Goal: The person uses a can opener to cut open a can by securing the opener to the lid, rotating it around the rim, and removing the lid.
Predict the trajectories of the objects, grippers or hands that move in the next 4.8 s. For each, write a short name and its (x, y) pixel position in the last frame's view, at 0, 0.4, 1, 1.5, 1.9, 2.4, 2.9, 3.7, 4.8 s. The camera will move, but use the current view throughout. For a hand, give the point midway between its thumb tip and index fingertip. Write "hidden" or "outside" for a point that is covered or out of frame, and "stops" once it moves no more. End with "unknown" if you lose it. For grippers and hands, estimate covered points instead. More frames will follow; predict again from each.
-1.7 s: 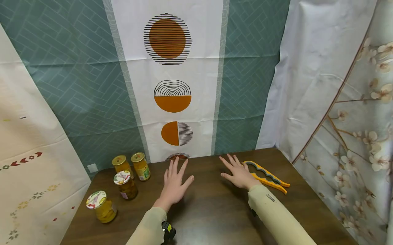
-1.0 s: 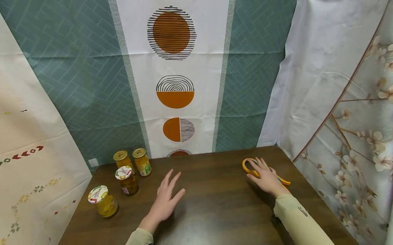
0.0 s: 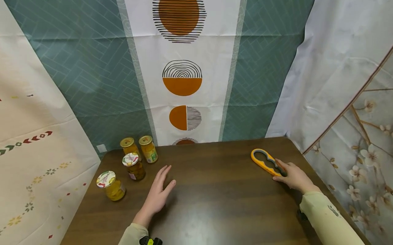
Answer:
orange and grey jar opener: (270, 164) (270, 167) (271, 165) (267, 161) (267, 159) (262, 157) (253, 154) (248, 151) (231, 150)
small yellow jar with green label: (149, 150) (149, 150) (149, 150) (149, 150) (149, 150) (149, 150) (149, 150) (156, 151) (195, 159)
gold metal jar lid: (146, 140) (146, 140) (146, 140) (146, 140) (146, 140) (146, 140) (146, 140) (153, 142) (195, 149)
left hand: (172, 173) (172, 175) (176, 173) (172, 173) (166, 170) (151, 161) (150, 155) (155, 149) (199, 161)
right hand: (274, 169) (277, 175) (283, 171) (275, 171) (275, 171) (269, 168) (259, 164) (256, 162) (239, 160)

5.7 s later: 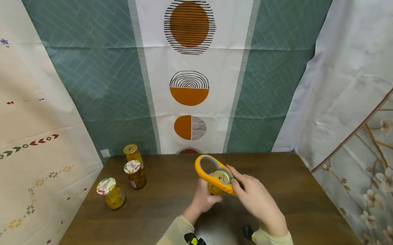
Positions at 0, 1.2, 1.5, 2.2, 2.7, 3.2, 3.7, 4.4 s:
orange and grey jar opener: (217, 175) (218, 175) (217, 174) (219, 180) (219, 184) (219, 185) (229, 176) (256, 171)
small yellow jar with green label: (217, 186) (216, 188) (215, 187) (217, 197) (217, 202) (217, 203) (218, 197) (224, 180)
gold metal jar lid: (222, 178) (223, 177) (222, 176) (224, 182) (224, 185) (224, 186) (234, 178) (261, 174)
left hand: (220, 189) (221, 188) (219, 189) (222, 200) (223, 205) (222, 206) (224, 200) (229, 182)
right hand: (228, 172) (223, 176) (221, 177) (224, 184) (224, 188) (224, 190) (235, 183) (261, 178)

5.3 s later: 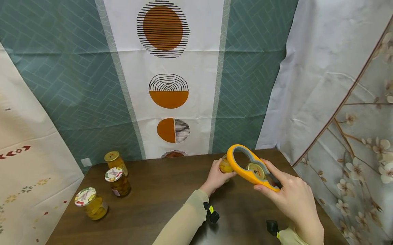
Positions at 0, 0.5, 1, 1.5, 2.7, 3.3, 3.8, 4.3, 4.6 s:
orange and grey jar opener: (252, 168) (250, 168) (249, 169) (248, 170) (237, 173) (229, 176) (221, 181) (217, 184) (217, 183)
small yellow jar with green label: (225, 165) (221, 162) (221, 163) (220, 163) (214, 167) stops
gold metal jar lid: (256, 171) (254, 171) (252, 172) (252, 173) (240, 176) (233, 179) (226, 184) (222, 185) (222, 186)
left hand: (232, 167) (227, 166) (224, 164) (222, 161) (199, 166) (214, 179) (217, 180) stops
right hand: (257, 175) (255, 176) (254, 176) (253, 176) (241, 179) (234, 182) (226, 187) (222, 190) (222, 189)

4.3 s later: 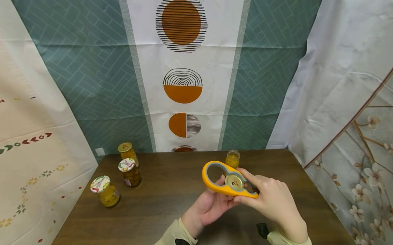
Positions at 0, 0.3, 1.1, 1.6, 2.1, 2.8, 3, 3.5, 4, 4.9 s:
orange and grey jar opener: (229, 180) (229, 180) (229, 182) (228, 185) (230, 184) (244, 174) (247, 173) (255, 168) stops
gold metal jar lid: (234, 182) (234, 183) (233, 185) (231, 187) (234, 188) (238, 194) (237, 193) (235, 188) (233, 185) (230, 186)
left hand: (231, 178) (231, 178) (231, 181) (231, 183) (231, 187) (236, 191) (237, 191) (235, 186) (232, 182) (232, 187)
right hand: (234, 186) (234, 186) (234, 188) (234, 190) (237, 190) (250, 181) (253, 180) (260, 176) stops

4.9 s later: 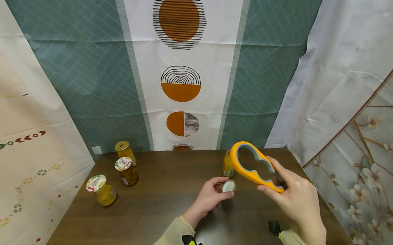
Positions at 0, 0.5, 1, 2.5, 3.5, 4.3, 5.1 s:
orange and grey jar opener: (257, 167) (254, 168) (254, 168) (250, 169) (244, 171) (217, 181) (219, 185)
left hand: (230, 187) (229, 187) (230, 187) (230, 185) (196, 167) (127, 164) (124, 169)
right hand: (262, 176) (259, 177) (259, 176) (255, 177) (250, 178) (222, 186) (226, 189)

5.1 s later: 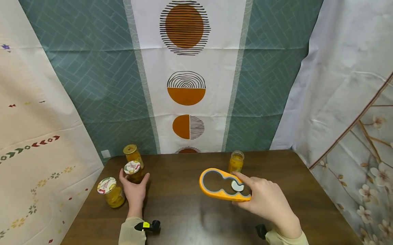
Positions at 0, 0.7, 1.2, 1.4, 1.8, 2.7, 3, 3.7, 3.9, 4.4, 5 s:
orange and grey jar opener: (225, 185) (228, 185) (228, 187) (228, 187) (228, 181) (216, 180) (211, 179) (210, 180) stops
dark jar with white patterned lid: (134, 174) (136, 175) (136, 175) (138, 175) (157, 168) (216, 188) (214, 186) (213, 186) stops
left hand: (132, 171) (137, 173) (138, 174) (140, 172) (162, 169) (221, 195) (219, 194) (216, 193) (217, 192) (215, 192) (219, 193)
right hand: (232, 189) (237, 189) (235, 191) (236, 190) (235, 185) (222, 183) (220, 175) (219, 175) (217, 174) (213, 182) (215, 185)

